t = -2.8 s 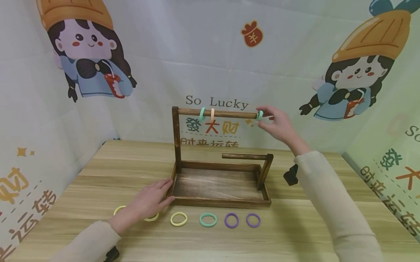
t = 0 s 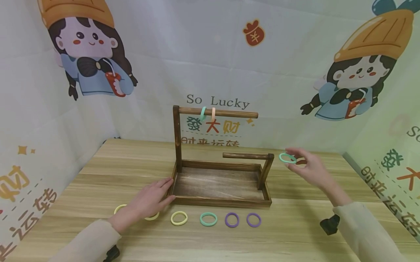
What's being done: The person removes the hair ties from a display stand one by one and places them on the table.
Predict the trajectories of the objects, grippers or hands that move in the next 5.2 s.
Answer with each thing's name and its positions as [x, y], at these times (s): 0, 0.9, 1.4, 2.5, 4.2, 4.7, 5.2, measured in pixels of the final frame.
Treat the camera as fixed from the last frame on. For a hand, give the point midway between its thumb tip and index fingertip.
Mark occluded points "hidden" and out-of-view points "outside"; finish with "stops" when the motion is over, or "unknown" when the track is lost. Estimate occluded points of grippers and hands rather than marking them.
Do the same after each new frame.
mint green hair tie: [287, 158] [283, 180] [282, 194] [279, 215] stops
right hand: [275, 155] [272, 176] [271, 189] [265, 209] [274, 155] [269, 128] [256, 115]

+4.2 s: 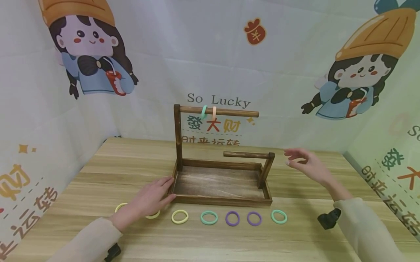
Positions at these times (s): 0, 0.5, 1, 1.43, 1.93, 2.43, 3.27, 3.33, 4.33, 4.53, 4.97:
peach hair tie: [215, 113] [215, 113] [215, 113] [215, 113] [215, 113] [215, 113] [214, 113] [214, 113] [234, 111] [240, 111] [251, 112]
right hand: [275, 154] [270, 127] [257, 114] [242, 110] [222, 106] [210, 109] [207, 114] [206, 114] [223, 112] [229, 112] [239, 113]

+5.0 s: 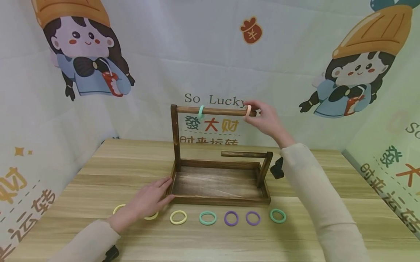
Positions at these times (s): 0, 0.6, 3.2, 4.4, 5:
peach hair tie: [249, 111] [257, 114] [298, 180] [299, 214] [298, 215]
right hand: [236, 112] [247, 114] [287, 170] [286, 201] [286, 181]

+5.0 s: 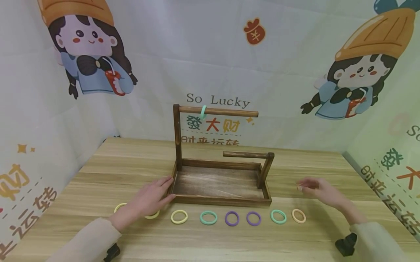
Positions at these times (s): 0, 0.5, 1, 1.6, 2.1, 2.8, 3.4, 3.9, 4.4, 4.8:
mint green hair tie: [203, 111] [203, 111] [203, 111] [203, 111] [203, 111] [203, 111] [203, 111] [203, 111] [210, 110] [224, 108]
right hand: [287, 181] [286, 151] [273, 128] [256, 110] [233, 105] [205, 105] [198, 110] [197, 112] [203, 112] [214, 111]

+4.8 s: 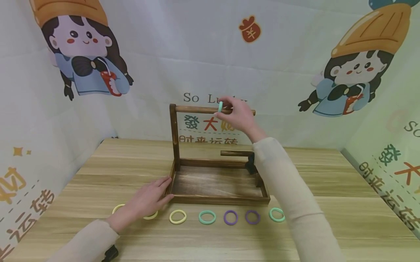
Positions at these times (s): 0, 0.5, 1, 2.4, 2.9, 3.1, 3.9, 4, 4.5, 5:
mint green hair tie: [220, 107] [233, 107] [243, 108] [271, 114] [281, 121] [284, 127] [298, 149] [299, 151] [305, 164] [310, 178]
right hand: [211, 110] [223, 109] [231, 111] [257, 115] [268, 122] [272, 126] [284, 146] [286, 149] [293, 161] [296, 174]

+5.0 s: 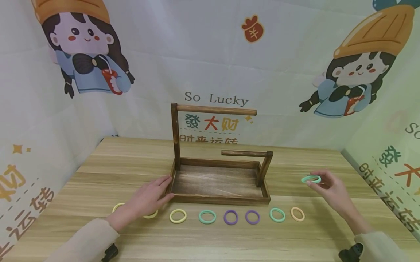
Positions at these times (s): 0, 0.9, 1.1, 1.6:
mint green hair tie: [311, 179] [317, 201] [315, 205] [316, 209]
right hand: [297, 175] [302, 195] [300, 198] [300, 201]

